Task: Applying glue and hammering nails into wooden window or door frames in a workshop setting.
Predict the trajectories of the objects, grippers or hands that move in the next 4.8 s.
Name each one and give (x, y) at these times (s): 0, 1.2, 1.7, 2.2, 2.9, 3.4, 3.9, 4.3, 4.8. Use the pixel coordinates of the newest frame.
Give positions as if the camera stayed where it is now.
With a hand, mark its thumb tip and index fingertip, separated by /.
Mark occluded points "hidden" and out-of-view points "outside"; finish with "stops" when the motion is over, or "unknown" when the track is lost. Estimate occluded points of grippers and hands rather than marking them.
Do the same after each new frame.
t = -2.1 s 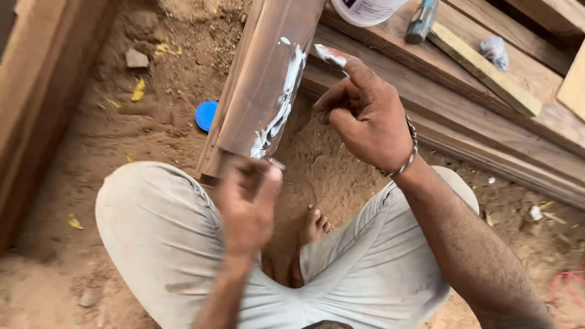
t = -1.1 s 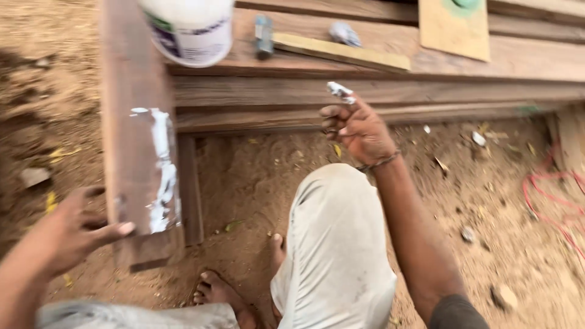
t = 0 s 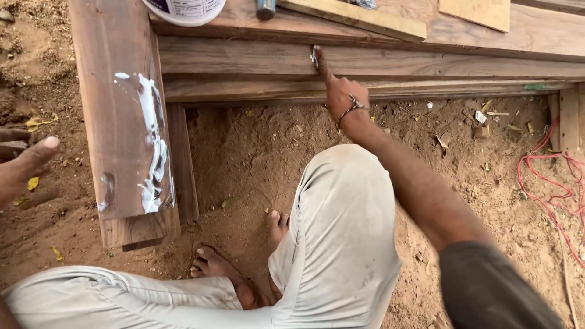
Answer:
small clear plastic bag of nails: (364, 3) hidden hidden outside (194, 94) (188, 101) (177, 99) (176, 89) (195, 89)
right hand: (338, 90)/(324, 53) (331, 86)/(335, 50) (356, 84)/(337, 48) (365, 1)/outside (209, 40)/outside (200, 96)/outside (201, 88)/outside (189, 87)/outside (221, 74)/outside

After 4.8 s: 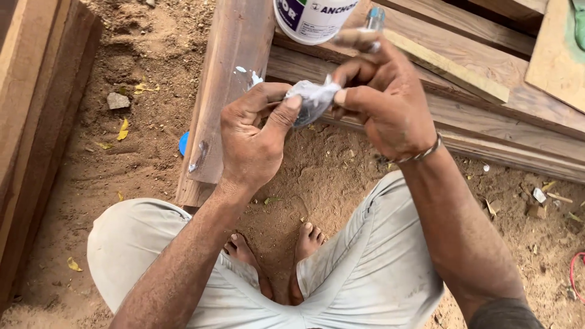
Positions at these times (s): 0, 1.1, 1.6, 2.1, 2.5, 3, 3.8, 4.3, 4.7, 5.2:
small clear plastic bag of nails: (312, 101) (310, 136) (308, 120) (305, 115) (301, 121) (295, 125) (259, 52) (259, 1) (247, 5) (247, 5)
small metal nail: hidden hidden hidden hidden hidden hidden hidden (283, 45) (279, 58) (291, 73)
left hand: (298, 103)/(302, 95) (289, 99)/(295, 114) (284, 89)/(292, 110) (295, 103)/(294, 89) (275, 114)/(281, 77) (286, 126)/(284, 72) (244, 42)/(250, 8) (244, 7)/outside (274, 37)/(265, 40) (288, 83)/(300, 74)
right hand: (337, 95)/(348, 29) (328, 81)/(368, 21) (340, 88)/(383, 20) (312, 105)/(393, 5) (341, 95)/(381, 28) (303, 125)/(292, 60) (280, 47)/outside (295, 41)/(306, 27) (288, 53)/(309, 28) (348, 29)/(365, 5)

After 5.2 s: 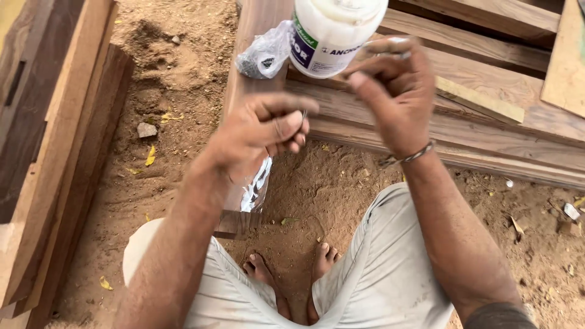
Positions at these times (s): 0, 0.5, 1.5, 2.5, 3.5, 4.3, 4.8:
blue-headed hammer with wooden handle: (452, 90) (452, 90) (432, 83) (328, 200) (317, 203) (310, 196) (316, 193)
small metal nail: (304, 114) hidden hidden hidden hidden (260, 180) hidden
left hand: (301, 124)/(312, 115) (302, 140)/(309, 127) (270, 127)/(271, 123) (258, 195)/(256, 191) (259, 188)/(260, 182) (254, 187)/(248, 163) (257, 186)/(251, 160)
right hand: (355, 73)/(371, 51) (361, 67)/(372, 49) (432, 98)/(447, 77) (316, 215)/(324, 195) (314, 216)/(323, 194) (316, 211)/(313, 196) (320, 210)/(320, 195)

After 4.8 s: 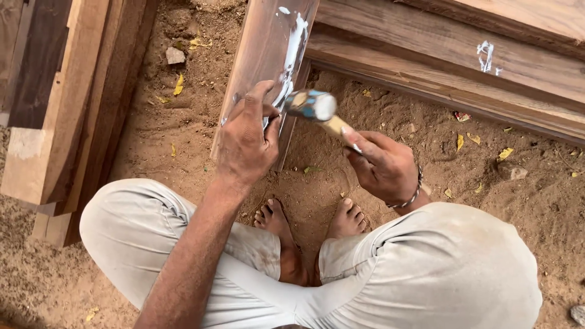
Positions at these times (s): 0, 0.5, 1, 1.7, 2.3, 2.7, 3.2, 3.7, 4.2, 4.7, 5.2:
blue-headed hammer with wooden handle: (342, 130) (335, 134) (356, 127) (352, 126) (336, 127) (335, 126) (337, 128) (337, 126) (337, 125) (336, 128) (330, 134)
left hand: (275, 118)/(267, 81) (274, 115)/(269, 76) (277, 122)/(261, 74) (283, 127)/(228, 97) (281, 125)/(230, 97) (287, 132)/(227, 101) (278, 129)/(234, 100) (286, 131)/(228, 94) (282, 131)/(235, 90) (285, 137)/(271, 122) (281, 131)/(269, 121)
right hand: (346, 154)/(346, 134) (346, 156)/(339, 135) (353, 152)/(366, 125) (348, 150)/(359, 121) (338, 148)/(341, 129) (338, 148)/(342, 127) (339, 148)/(344, 130) (338, 147)/(342, 127) (338, 146)/(342, 128) (336, 148)/(342, 127) (332, 151)/(336, 134)

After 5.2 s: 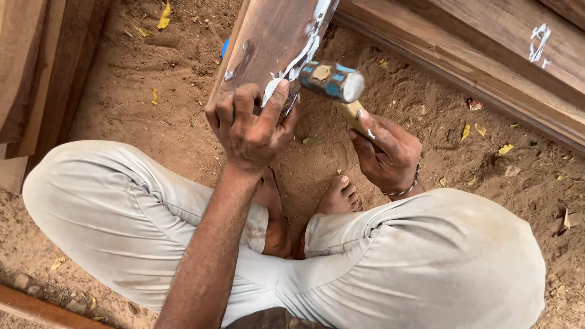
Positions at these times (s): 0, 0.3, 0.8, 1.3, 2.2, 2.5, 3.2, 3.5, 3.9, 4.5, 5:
blue-headed hammer with wooden handle: (355, 111) (352, 107) (369, 105) (352, 106) (358, 101) (354, 100) (361, 96) (354, 98) (373, 116) (359, 102) (345, 107)
right hand: (352, 132)/(364, 114) (352, 129)/(363, 112) (362, 128)/(377, 109) (354, 128)/(363, 111) (362, 128)/(368, 110) (360, 127)/(365, 108) (363, 128)/(372, 106) (359, 127)/(365, 110) (364, 130)/(378, 117) (359, 129)/(368, 112) (360, 132)/(363, 117)

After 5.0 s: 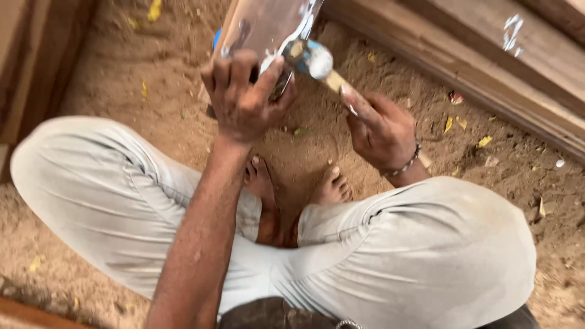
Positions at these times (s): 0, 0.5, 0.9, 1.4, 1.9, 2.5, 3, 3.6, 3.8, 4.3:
blue-headed hammer with wooden handle: (338, 86) (362, 85) (371, 96) (350, 67) (357, 92) (376, 88) (377, 83) (339, 81) (348, 80) (369, 96)
left hand: (292, 75)/(278, 61) (292, 76)/(277, 64) (289, 77)/(278, 67) (292, 76)/(277, 62) (294, 81)/(279, 68) (287, 76)/(278, 64) (290, 76)/(245, 35) (296, 80)/(219, 34) (293, 81)/(260, 52) (293, 80)/(279, 62)
right hand: (352, 112)/(356, 94) (359, 107)/(369, 88) (357, 112)/(361, 98) (355, 104)/(362, 81) (356, 113)/(356, 94) (362, 106)/(369, 90) (371, 109)/(384, 89) (347, 109)/(352, 86) (351, 109)/(360, 87) (354, 105)/(359, 92)

